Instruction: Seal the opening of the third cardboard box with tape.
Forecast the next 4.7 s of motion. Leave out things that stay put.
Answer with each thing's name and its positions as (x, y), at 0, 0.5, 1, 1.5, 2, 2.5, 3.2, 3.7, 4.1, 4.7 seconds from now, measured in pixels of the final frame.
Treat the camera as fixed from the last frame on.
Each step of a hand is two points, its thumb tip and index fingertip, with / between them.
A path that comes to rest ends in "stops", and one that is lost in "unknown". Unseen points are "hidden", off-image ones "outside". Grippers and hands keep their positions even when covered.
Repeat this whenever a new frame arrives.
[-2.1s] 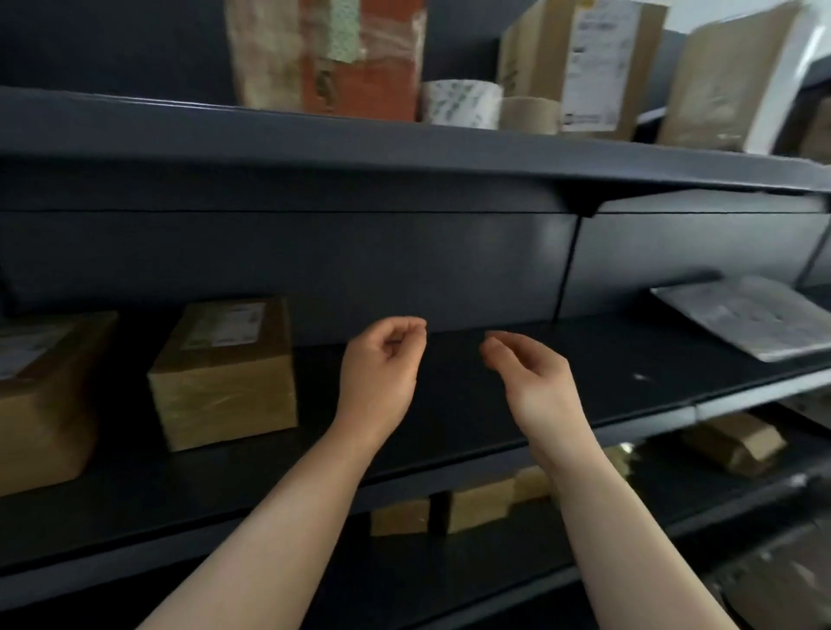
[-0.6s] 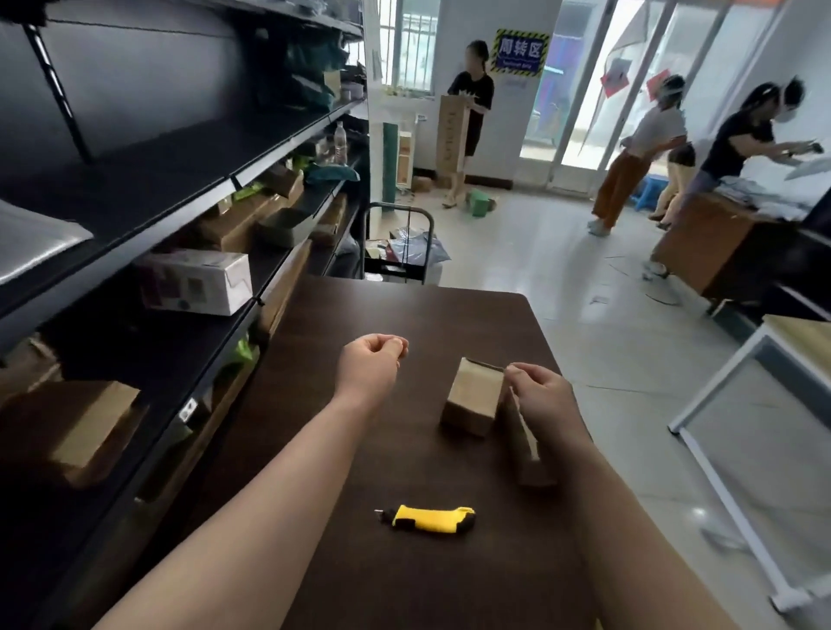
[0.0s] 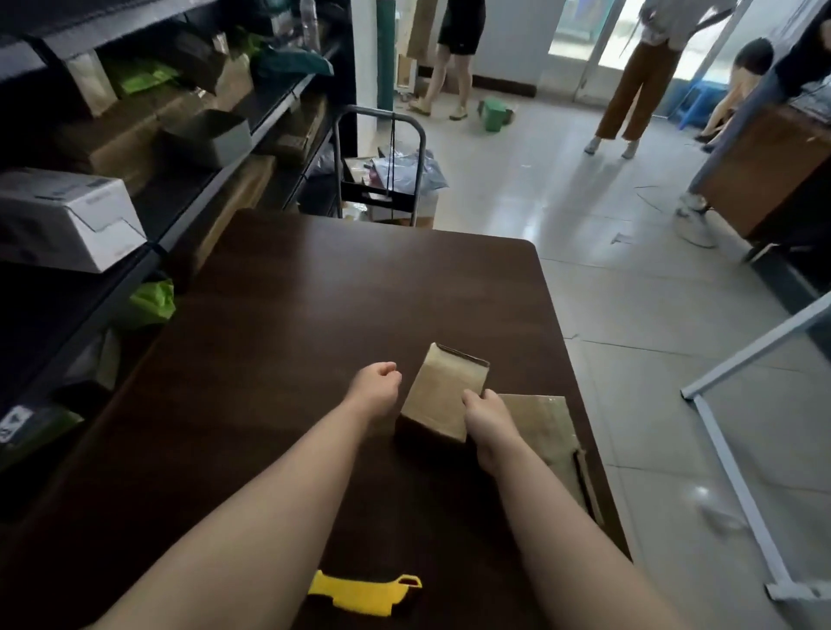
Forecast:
small brown cardboard box: (443, 394) (432, 394) (374, 439) outside outside outside outside outside outside outside
left hand: (397, 373)/(393, 364) (396, 391)/(406, 391) (330, 420)/(340, 434) outside outside (228, 607)/(258, 587) (256, 620)/(263, 618) (258, 624)/(265, 614) (245, 619)/(265, 605) outside/(71, 609)
right hand: (466, 395)/(463, 397) (451, 398)/(442, 397) (412, 433)/(401, 428) outside outside (342, 609)/(325, 591) (318, 622)/(322, 610) outside/(323, 611) (329, 629)/(319, 606) (345, 615)/(350, 559)

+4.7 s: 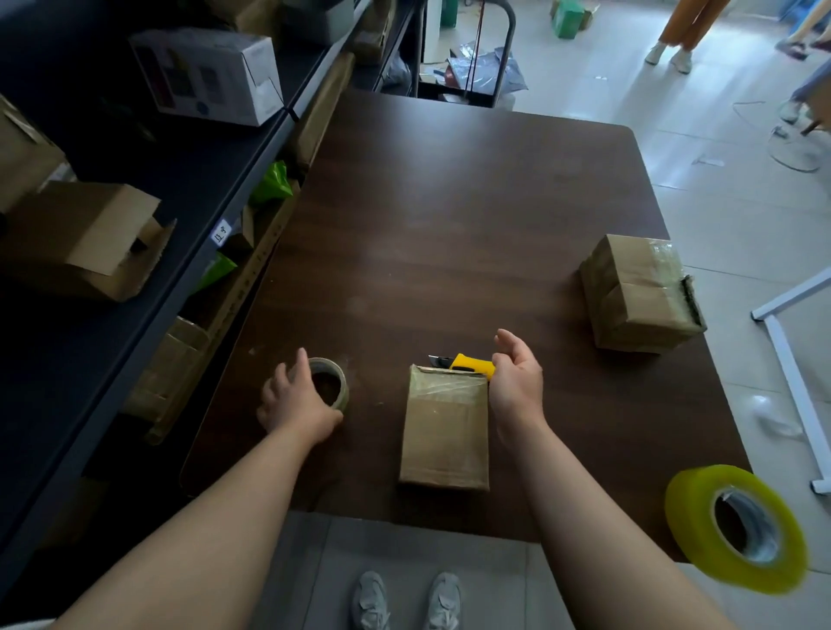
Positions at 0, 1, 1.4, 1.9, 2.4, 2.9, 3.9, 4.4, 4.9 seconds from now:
small green-printed tape roll: (323, 386) (426, 315) (432, 309) (436, 331) (472, 366) (511, 366) (521, 388) (510, 399) (502, 398)
left hand: (342, 411)/(294, 349) (409, 314)/(405, 294) (423, 308)/(410, 279) (415, 312)/(414, 315) (408, 319)/(408, 321) (427, 320)/(421, 322) (411, 350)/(414, 357) (403, 359)/(404, 365) (412, 360)/(427, 357)
right hand: (500, 359)/(498, 330) (433, 333)/(420, 320) (436, 331)/(423, 313) (440, 329)/(427, 325) (463, 337)/(471, 363) (494, 333)/(518, 360) (494, 352)/(498, 369) (491, 363)/(495, 378) (482, 370)/(482, 367)

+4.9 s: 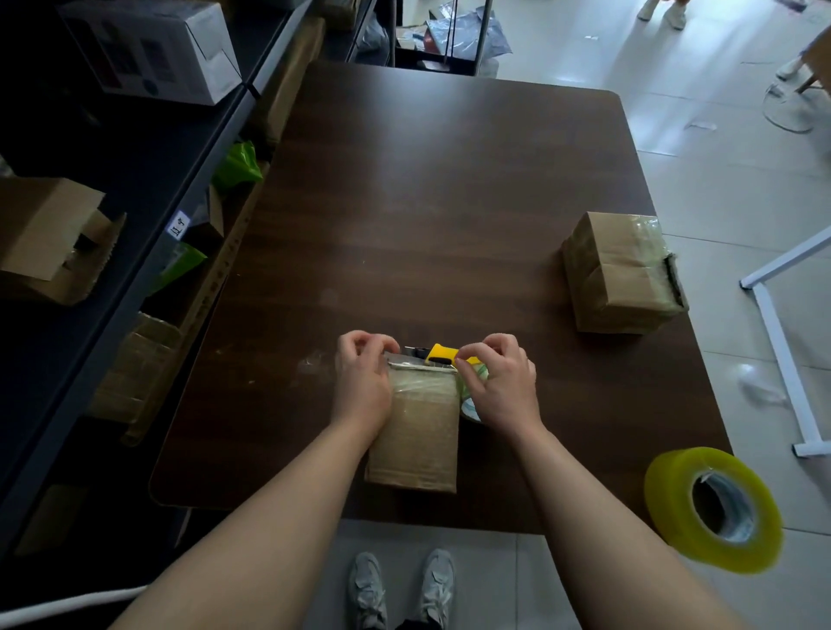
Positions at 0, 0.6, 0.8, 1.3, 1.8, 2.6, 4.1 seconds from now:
small brown cardboard box: (415, 426) (415, 434) (416, 434) (414, 432) (364, 418) (342, 394) (345, 348)
small green-printed tape roll: (475, 392) (471, 403) (467, 407) (465, 409) (442, 414) (446, 420) (402, 428)
left hand: (384, 355)/(399, 351) (405, 369)/(406, 363) (399, 364)/(402, 366) (398, 362)/(390, 364) (419, 403)/(349, 338) (385, 406)/(343, 314) (399, 388)/(397, 389)
right hand: (456, 363)/(457, 359) (446, 377)/(450, 370) (447, 377)/(450, 373) (447, 376)/(451, 371) (451, 390)/(445, 363) (449, 406)/(448, 410) (470, 359)/(466, 361)

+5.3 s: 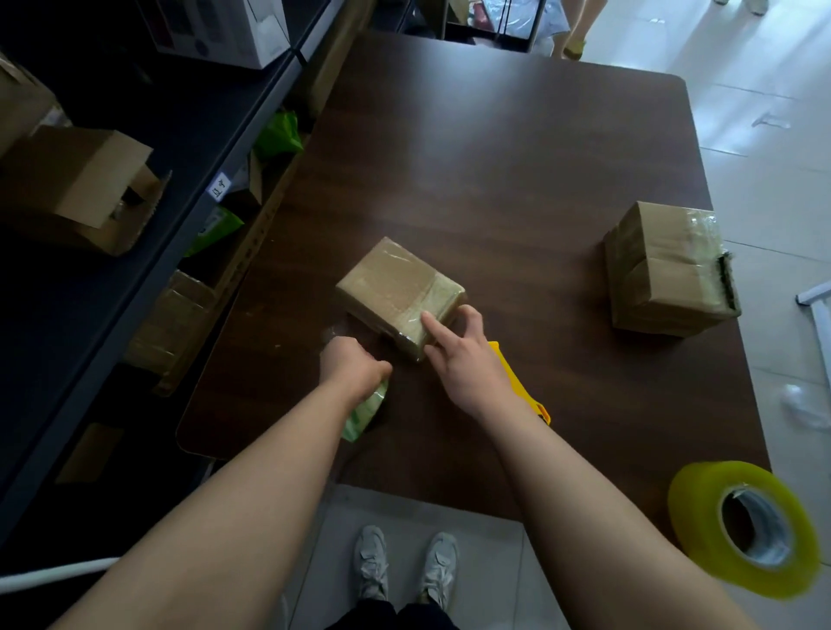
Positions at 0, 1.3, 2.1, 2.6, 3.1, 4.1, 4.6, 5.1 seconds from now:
small brown cardboard box: (400, 296) (404, 269) (423, 291) (419, 300) (414, 306) stops
small green-printed tape roll: (365, 407) (342, 402) (342, 402) (342, 402) (339, 399) (383, 337) (401, 348) (457, 272)
left hand: (390, 367)/(379, 365) (380, 288)/(377, 271) (419, 275)/(394, 249) (401, 283)/(383, 259) (345, 383)/(350, 349) (381, 309)/(366, 316) (354, 276)/(352, 282) (413, 237)/(408, 236)
right hand: (429, 346)/(426, 312) (459, 278)/(438, 270) (452, 270)/(473, 250) (445, 276)/(475, 255) (436, 310)/(473, 285) (393, 341)/(396, 321) (419, 305)/(420, 334) (455, 240)/(476, 275)

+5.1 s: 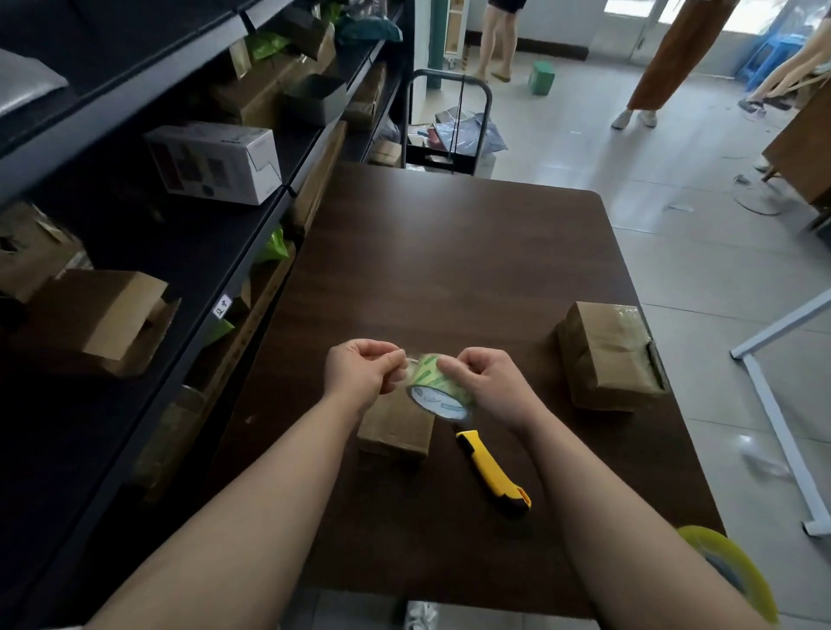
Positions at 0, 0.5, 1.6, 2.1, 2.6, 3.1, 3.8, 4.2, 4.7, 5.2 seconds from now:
small brown cardboard box: (399, 418) (399, 418) (407, 402) (414, 403) (406, 383) (389, 381) (375, 367) (391, 368) (379, 367) (370, 364)
small green-printed tape roll: (440, 386) (481, 385) (477, 402) (472, 403) (477, 364) (447, 374) (426, 371) (471, 359) (444, 368) (427, 369)
left hand: (401, 355)/(397, 354) (377, 343)/(378, 343) (391, 355)/(381, 337) (443, 396)/(384, 351) (409, 376)/(367, 354) (387, 369)/(362, 361) (400, 384)/(353, 324) (391, 358)/(357, 328) (372, 359)/(353, 337) (385, 360)/(342, 322)
right hand: (436, 359)/(455, 384) (463, 363)/(484, 382) (457, 376)/(475, 390) (453, 378)/(472, 396) (458, 341)/(481, 361) (430, 353)/(450, 374) (418, 346)/(430, 369) (459, 335)/(478, 353) (430, 346)/(449, 363) (413, 339)/(426, 357)

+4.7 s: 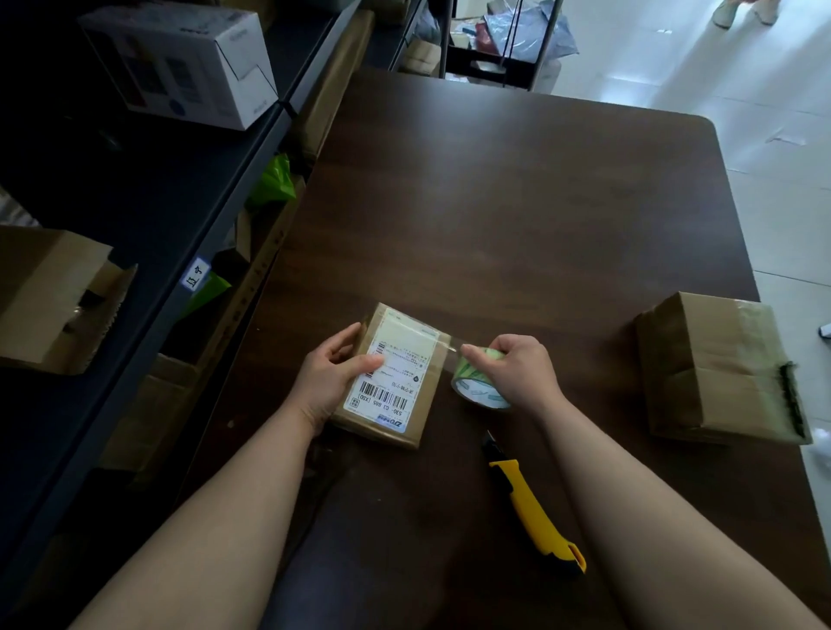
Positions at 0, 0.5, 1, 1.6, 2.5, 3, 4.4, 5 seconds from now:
small brown cardboard box: (392, 375) (383, 372) (404, 365) (387, 365) (391, 357) (398, 374) (370, 335) (368, 333)
small green-printed tape roll: (480, 378) (458, 377) (515, 356) (476, 372) (457, 344) (500, 374) (440, 404) (440, 410)
left hand: (384, 361)/(362, 324) (401, 365)/(346, 306) (413, 368)/(377, 313) (381, 360)/(364, 320) (400, 355)/(360, 287) (389, 364)/(369, 328) (385, 345)/(389, 308) (420, 388)/(394, 397)
right hand: (463, 344)/(488, 369) (442, 333)/(456, 357) (503, 321)/(529, 349) (458, 343)/(482, 365) (461, 313)/(484, 349) (484, 346)/(505, 369) (444, 388)/(443, 411) (483, 433)/(509, 426)

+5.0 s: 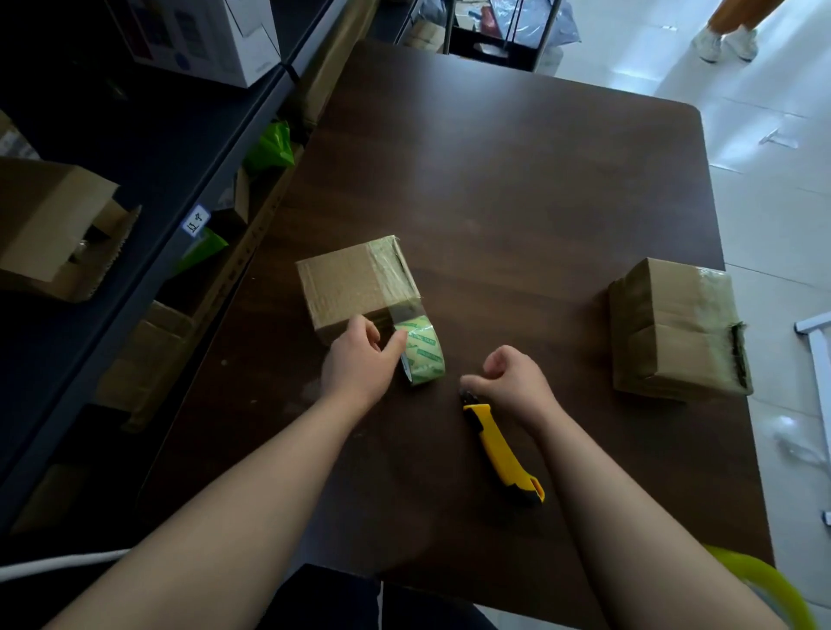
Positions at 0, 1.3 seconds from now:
small green-printed tape roll: (419, 351) (389, 368)
yellow and black utility knife: (501, 449) (425, 297)
left hand: (402, 330)/(378, 338) (397, 331)/(397, 328)
right hand: (459, 376)/(483, 372) (401, 280)/(394, 265)

